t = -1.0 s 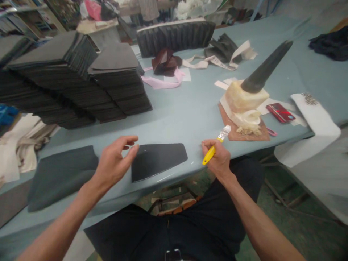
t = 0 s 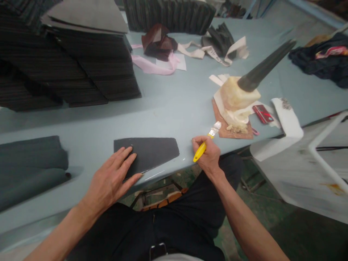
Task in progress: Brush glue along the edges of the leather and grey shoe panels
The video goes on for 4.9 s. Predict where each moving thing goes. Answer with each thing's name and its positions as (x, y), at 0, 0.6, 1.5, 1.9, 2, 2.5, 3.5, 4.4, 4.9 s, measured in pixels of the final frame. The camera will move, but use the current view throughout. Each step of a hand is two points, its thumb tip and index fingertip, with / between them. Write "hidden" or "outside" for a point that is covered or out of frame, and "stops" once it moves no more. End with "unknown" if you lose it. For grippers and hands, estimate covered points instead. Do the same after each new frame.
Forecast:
yellow-handled glue brush: (207, 143) (194, 152) (181, 148) (194, 138) (202, 134) (194, 144) (197, 147) stops
dark leather shoe panel: (146, 154) (146, 154) (143, 154) (145, 147) (144, 146) (125, 130) (116, 131) (117, 131) (125, 132)
left hand: (138, 173)/(135, 156) (136, 171)/(137, 157) (139, 174)/(136, 158) (127, 170)/(135, 158) (125, 168)/(132, 158) (107, 160)/(103, 175) (96, 157)/(102, 170) (99, 158)/(99, 174) (106, 159)/(106, 174)
right hand: (194, 142)/(195, 141) (178, 154)/(182, 151) (168, 151)/(166, 153) (173, 141)/(175, 138) (178, 137)/(182, 134) (180, 146)/(181, 143) (184, 147)/(185, 145) stops

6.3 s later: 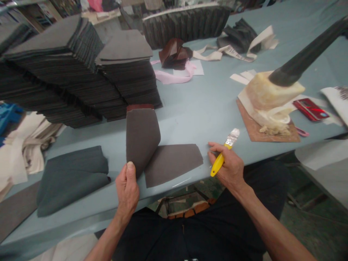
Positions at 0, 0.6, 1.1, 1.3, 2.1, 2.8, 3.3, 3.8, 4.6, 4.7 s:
yellow-handled glue brush: (225, 152) (223, 153) (223, 153) (223, 153) (221, 154) (214, 158) (216, 167) (226, 165) (179, 176) (177, 176)
dark leather shoe panel: (142, 138) (145, 138) (157, 141) (163, 149) (162, 140) (157, 137) (163, 142) (164, 143) (159, 142) (159, 137)
grey shoe panel: (172, 162) (172, 162) (172, 162) (172, 162) (172, 162) (172, 162) (172, 162) (175, 164) (164, 152) (162, 151)
left hand: (131, 162)/(134, 176) (134, 163)/(138, 174) (144, 166)/(142, 179) (149, 166)/(151, 171) (145, 164)/(143, 177) (142, 163)/(139, 178) (146, 164)/(144, 178) stops
right hand: (210, 152)/(210, 151) (209, 153)/(209, 152) (209, 152)/(209, 152) (209, 152)/(209, 151) (207, 155)/(207, 153) (198, 162)/(200, 157) (199, 170)/(200, 165) (209, 157)/(214, 155) (162, 181)/(162, 176) (160, 182)/(159, 177)

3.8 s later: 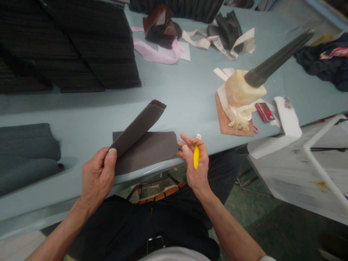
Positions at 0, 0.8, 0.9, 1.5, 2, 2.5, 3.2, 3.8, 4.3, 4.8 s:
yellow-handled glue brush: (197, 153) (150, 163) (148, 164) (152, 164) (184, 161) (187, 159) (189, 156) (177, 156) stops
dark leather shoe panel: (138, 128) (131, 126) (132, 121) (126, 124) (132, 125) (129, 127) (134, 129) (146, 147) (146, 148) (119, 120)
grey shoe panel: (147, 151) (136, 138) (134, 137) (132, 137) (143, 149) (145, 148) (145, 150) (136, 160) stops
left hand: (114, 151)/(112, 165) (113, 151)/(112, 162) (113, 151)/(111, 163) (109, 150)/(108, 166) (110, 149)/(109, 164) (110, 149)/(112, 155) (111, 151)/(113, 158) (127, 162)/(128, 155) (126, 162)/(129, 154) (103, 145)/(100, 153)
right hand: (183, 146)/(187, 144) (130, 169)/(129, 164) (127, 170)/(126, 164) (130, 170)/(129, 166) (163, 160)/(168, 157) (166, 158)/(171, 155) (169, 153)/(173, 152) (165, 155)/(165, 156) (165, 153)/(166, 155) (164, 154)/(163, 154)

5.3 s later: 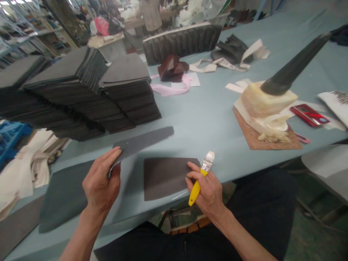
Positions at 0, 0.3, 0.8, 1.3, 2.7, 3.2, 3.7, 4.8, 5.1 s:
yellow-handled glue brush: (201, 178) (201, 178) (228, 177) (214, 168) (193, 177) (194, 177) (194, 178) (158, 64) (158, 63)
dark leather shoe panel: (141, 142) (147, 153) (160, 166) (151, 168) (89, 30) (112, 56) (116, 59) (112, 62) (121, 65)
left hand: (119, 162)/(121, 152) (123, 164)/(127, 152) (136, 180)/(140, 167) (140, 176)/(107, 161) (65, 27)/(81, 28) (94, 10)/(99, 22) (81, 49)/(104, 69) (105, 83)/(109, 73) (115, 86)/(121, 71)
right hand: (190, 176)/(188, 176) (190, 176)/(188, 177) (209, 167)/(210, 169) (193, 166)/(197, 167) (190, 177)/(185, 181) (190, 176)/(186, 181) (190, 177)/(186, 182) (152, 70)/(153, 65) (148, 69)/(151, 64)

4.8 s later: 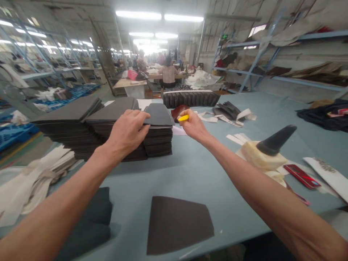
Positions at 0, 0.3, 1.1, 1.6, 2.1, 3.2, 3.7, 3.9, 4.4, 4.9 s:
yellow-handled glue brush: (184, 118) (183, 117) (181, 118) (179, 117) (179, 117) (177, 116) (214, 143) (226, 172) (230, 198) (229, 214)
dark leather shoe panel: (157, 115) (158, 115) (160, 115) (160, 111) (154, 99) (151, 96) (152, 123) (153, 137) (155, 173) (155, 195)
left hand: (148, 127)/(150, 120) (151, 128)/(156, 117) (160, 127)/(159, 118) (162, 122)/(162, 118) (148, 98)/(149, 105) (139, 86)/(132, 89) unknown
right hand: (179, 121)/(180, 118) (175, 120)/(178, 116) (173, 122)/(175, 116) (170, 121)/(175, 115) (171, 121)/(173, 116) (168, 120)/(174, 116) (200, 142)/(209, 140) (211, 171)/(218, 173) (215, 198)/(218, 201) (214, 214)/(216, 217)

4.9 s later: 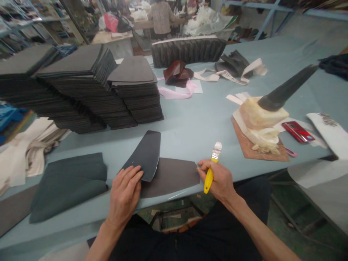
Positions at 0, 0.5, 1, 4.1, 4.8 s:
yellow-handled glue brush: (213, 167) (213, 168) (214, 168) (222, 197) (221, 203)
dark leather shoe panel: (143, 157) (142, 158) (119, 156) (149, 191) (143, 198)
left hand: (137, 179)/(144, 172) (133, 181)/(138, 173) (101, 166)/(100, 163) unknown
right hand: (199, 168)/(201, 170) (199, 168)/(203, 170) (199, 169)/(203, 171) (194, 193)/(209, 192) (199, 196)/(208, 207)

